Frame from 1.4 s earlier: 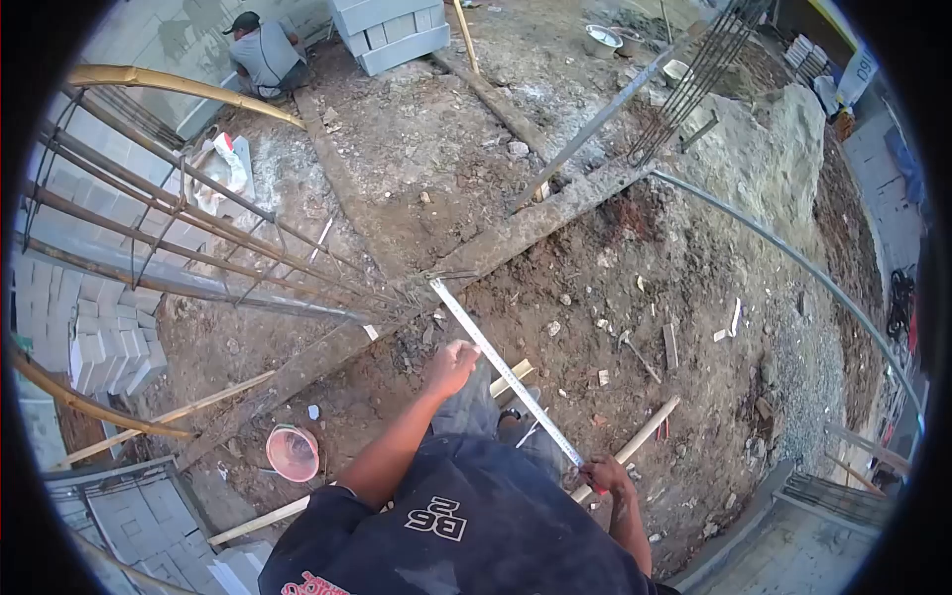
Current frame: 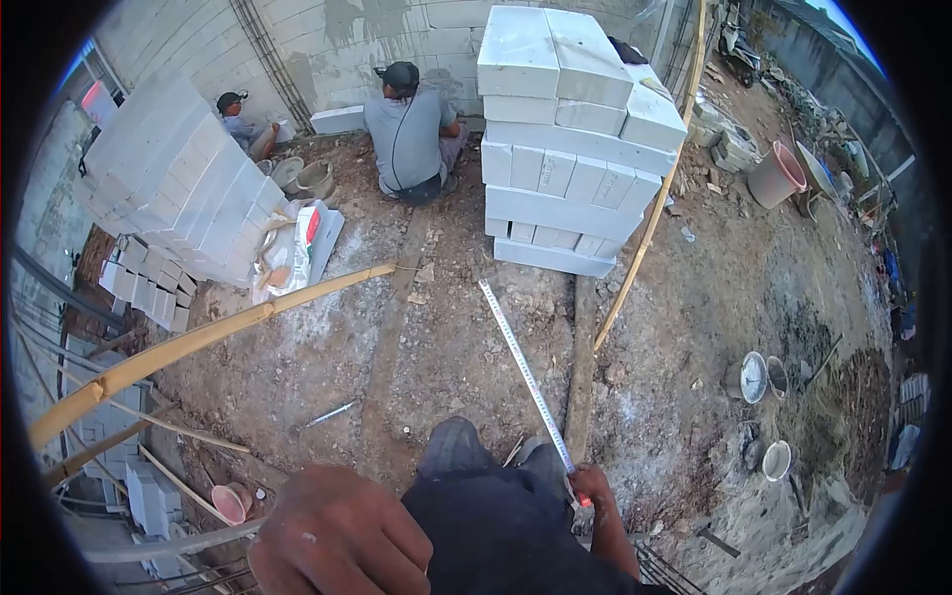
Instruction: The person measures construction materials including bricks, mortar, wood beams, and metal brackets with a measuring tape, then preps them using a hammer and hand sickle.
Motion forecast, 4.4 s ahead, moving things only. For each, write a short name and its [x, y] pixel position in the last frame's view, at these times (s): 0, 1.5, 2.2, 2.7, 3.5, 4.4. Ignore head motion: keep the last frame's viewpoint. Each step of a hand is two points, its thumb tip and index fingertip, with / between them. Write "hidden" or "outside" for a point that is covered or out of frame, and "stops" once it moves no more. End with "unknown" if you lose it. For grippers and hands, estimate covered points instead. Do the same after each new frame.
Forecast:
red tape measure: [582, 500] [413, 112] [357, 101] [349, 98] [333, 98] [329, 85]
left hand: outside [315, 192]/[313, 200] [305, 131]/[304, 136] [322, 114]/[321, 120] [342, 86]/[343, 95] [338, 73]/[340, 82]
right hand: [570, 477]/[571, 482] [409, 110]/[409, 115] [356, 100]/[355, 104] [349, 97]/[347, 99] [336, 102]/[334, 106] [332, 97]/[331, 99]

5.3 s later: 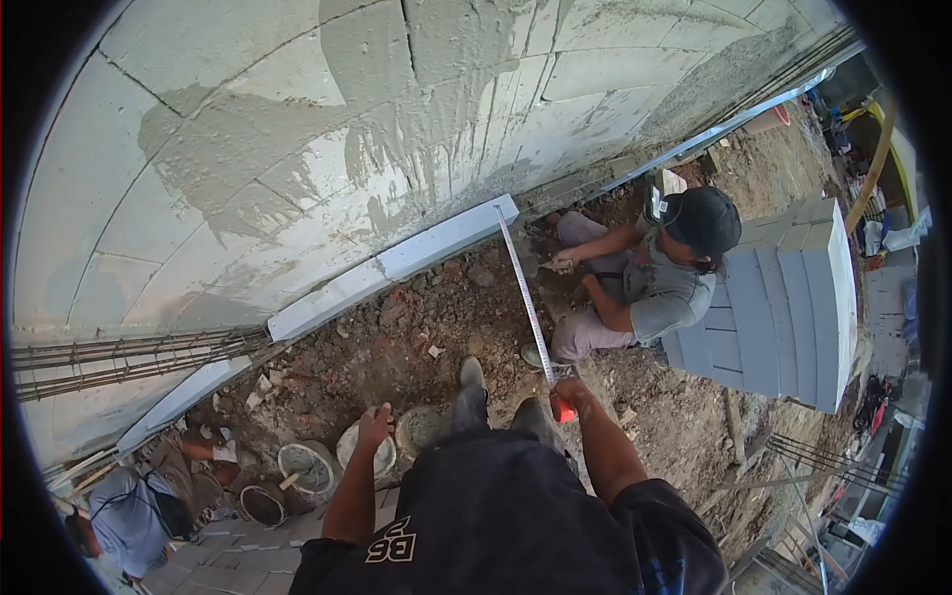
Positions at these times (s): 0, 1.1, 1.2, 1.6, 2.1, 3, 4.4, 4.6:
red tape measure: [562, 406] [549, 388] [546, 398] [551, 414] [537, 390] [483, 411] [490, 397] [491, 397]
left hand: [389, 404]/[388, 414] [412, 390]/[410, 397] [413, 389]/[412, 396] [407, 406]/[404, 411] [398, 405]/[397, 406] [480, 386]/[492, 390] [489, 380]/[497, 388] [489, 380]/[497, 389]
right hand: [553, 393]/[553, 398] [544, 365]/[541, 370] [540, 378]/[538, 382] [545, 394]/[542, 399] [530, 369]/[527, 376] [488, 379]/[485, 393] [497, 212]/[504, 207] [496, 214]/[501, 212]

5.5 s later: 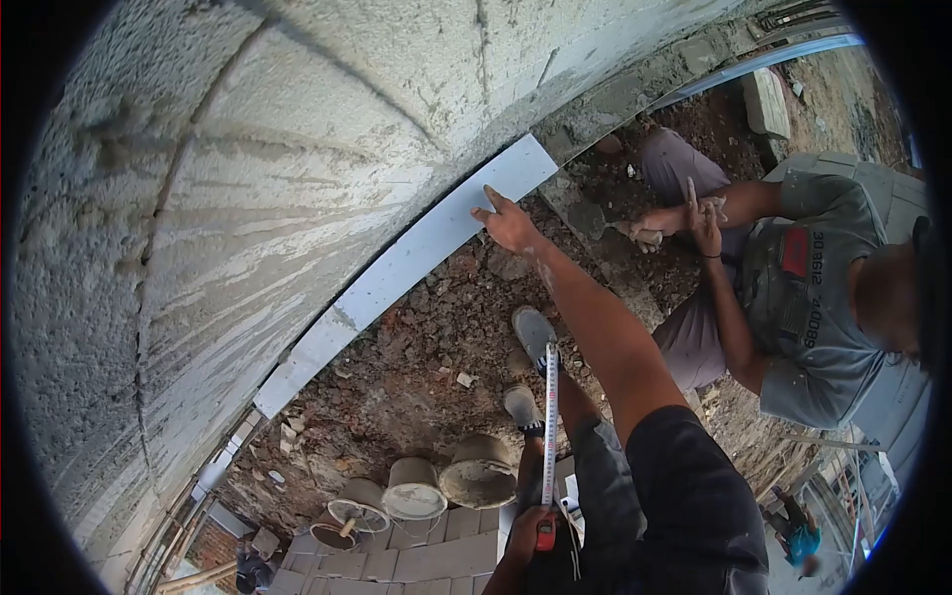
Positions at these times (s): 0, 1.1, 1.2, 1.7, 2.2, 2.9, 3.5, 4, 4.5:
left hand: [542, 509]/[553, 512] [538, 514]/[550, 517] [538, 514]/[550, 517] [531, 521]/[542, 524] [533, 520]/[544, 521] [526, 526]/[541, 525] [532, 519]/[545, 520] [534, 516]/[547, 518] [538, 513]/[551, 516]
right hand: [475, 211]/[492, 191] [404, 269]/[426, 244] [395, 280]/[415, 255] [335, 374]/[335, 353] [323, 421]/[317, 411] [408, 290]/[417, 259] [422, 278]/[428, 252] [466, 240]/[472, 217] [463, 239]/[467, 218]

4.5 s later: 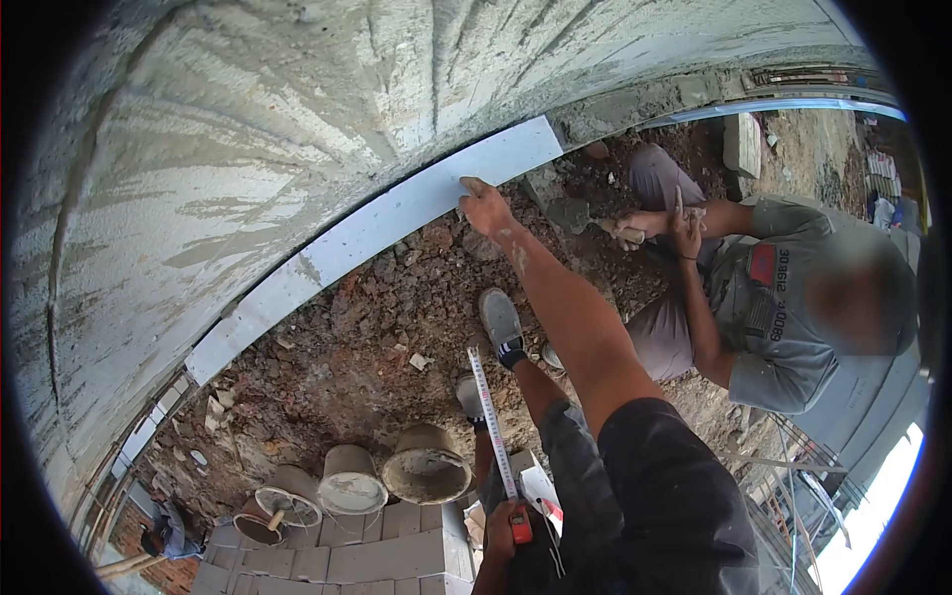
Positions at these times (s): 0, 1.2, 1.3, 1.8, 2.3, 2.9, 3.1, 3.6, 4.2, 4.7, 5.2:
red tape measure: [521, 527] [515, 503] [514, 506] [483, 546] [443, 580] outside outside outside outside outside outside
left hand: [510, 503]/[523, 505] [510, 478]/[520, 483] [511, 480]/[520, 483] [483, 519]/[492, 516] [448, 572]/[444, 562] [529, 594]/[526, 587] [530, 594]/[528, 586] outside/[486, 587] outside outside outside/[529, 594]
right hand: [462, 200]/[466, 183] [640, 105]/[630, 110] [662, 94]/[656, 103] [695, 269]/[672, 246] unknown

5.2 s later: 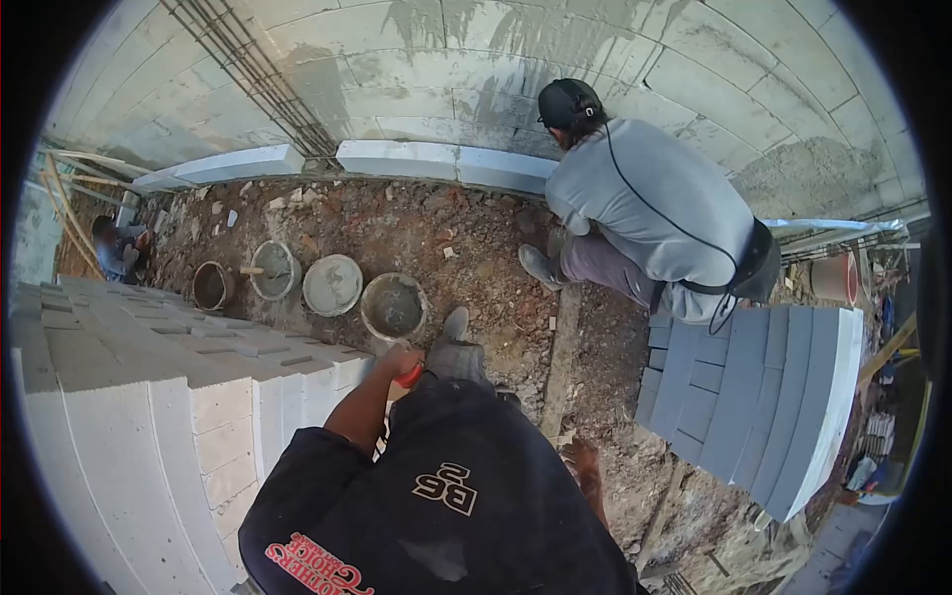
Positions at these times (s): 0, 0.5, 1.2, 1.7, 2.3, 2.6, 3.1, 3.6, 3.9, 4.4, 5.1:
red tape measure: [409, 372] [430, 369] [403, 346] [406, 309] [424, 293] [420, 252] [443, 214] [594, 343] [519, 331] [564, 363] [683, 527]
left hand: [423, 359]/[416, 361] [443, 358]/[437, 355] [413, 321]/[406, 327] [416, 288]/[408, 295] [438, 277]/[427, 283] [433, 237]/[423, 237] [463, 201]/[451, 206] [619, 353]/[627, 351] [537, 345]/[528, 340] [571, 385]/[565, 375] [684, 537]/[680, 533]
right hand: [577, 439]/[571, 440] [571, 470]/[568, 468] [602, 387]/[602, 393] [572, 382]/[576, 387] [556, 414]/[553, 420] [557, 416]/[557, 421] [554, 423]/[551, 429] [547, 445]/[542, 448] [511, 488]/[502, 488] [502, 530]/[494, 525] [602, 566]/[593, 561]

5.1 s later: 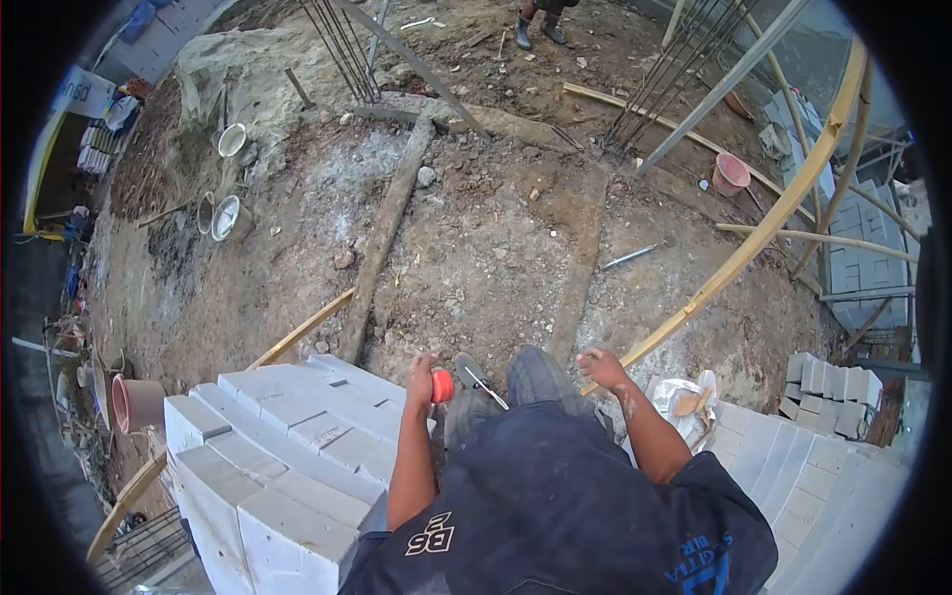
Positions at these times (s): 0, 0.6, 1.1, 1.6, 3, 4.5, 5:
red tape measure: [440, 387] [417, 302] [451, 146] [430, 113] [482, 54] [522, 23] [525, 32]
thick bamboo pole: [791, 107] [791, 107] [791, 107] [791, 107] [791, 107] [721, 1] [731, 11]
left hand: [433, 361]/[437, 359] [423, 282]/[420, 291] [454, 130]/[453, 142] [437, 101]/[434, 109] [493, 53]/[488, 58] [529, 19]/[525, 24] [531, 28]/[527, 32]
right hand: [580, 363]/[582, 362] [610, 287]/[612, 297] [601, 87]/[602, 95] [598, 114]/[603, 128] [602, 76]/[601, 85] outside outside

